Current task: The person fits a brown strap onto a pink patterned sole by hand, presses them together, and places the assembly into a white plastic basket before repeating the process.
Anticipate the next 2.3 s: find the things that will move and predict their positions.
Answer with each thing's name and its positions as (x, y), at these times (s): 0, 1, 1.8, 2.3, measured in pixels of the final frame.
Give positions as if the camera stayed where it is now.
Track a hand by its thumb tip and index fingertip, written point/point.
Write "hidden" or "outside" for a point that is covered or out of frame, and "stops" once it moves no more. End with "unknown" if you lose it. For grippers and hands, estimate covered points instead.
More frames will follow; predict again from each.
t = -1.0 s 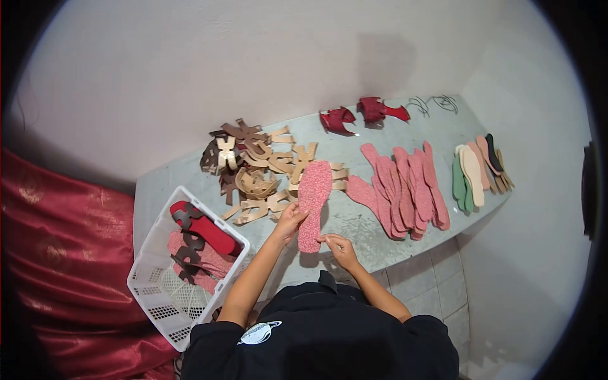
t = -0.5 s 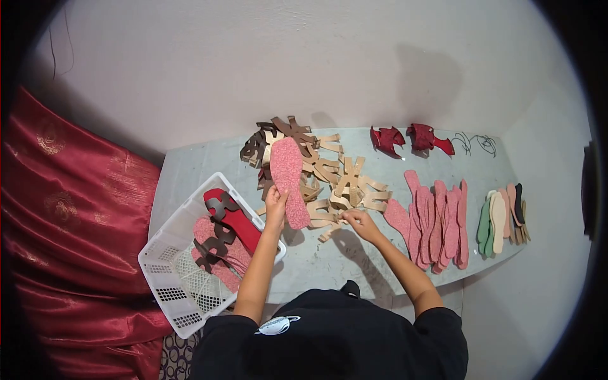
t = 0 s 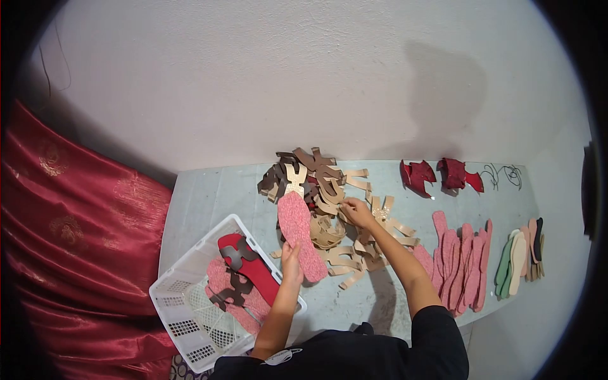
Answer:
pink patterned sole: (301, 237) (300, 234) (312, 235) (336, 280)
brown sandal strap: (318, 163) (319, 165) (350, 189) (365, 269)
left hand: (299, 242)/(296, 234) (298, 242)/(298, 234) (305, 243)/(307, 232) (332, 282)/(333, 272)
right hand: (343, 205)/(341, 203) (325, 188)/(331, 177) (366, 192)/(361, 185) (380, 260)/(372, 258)

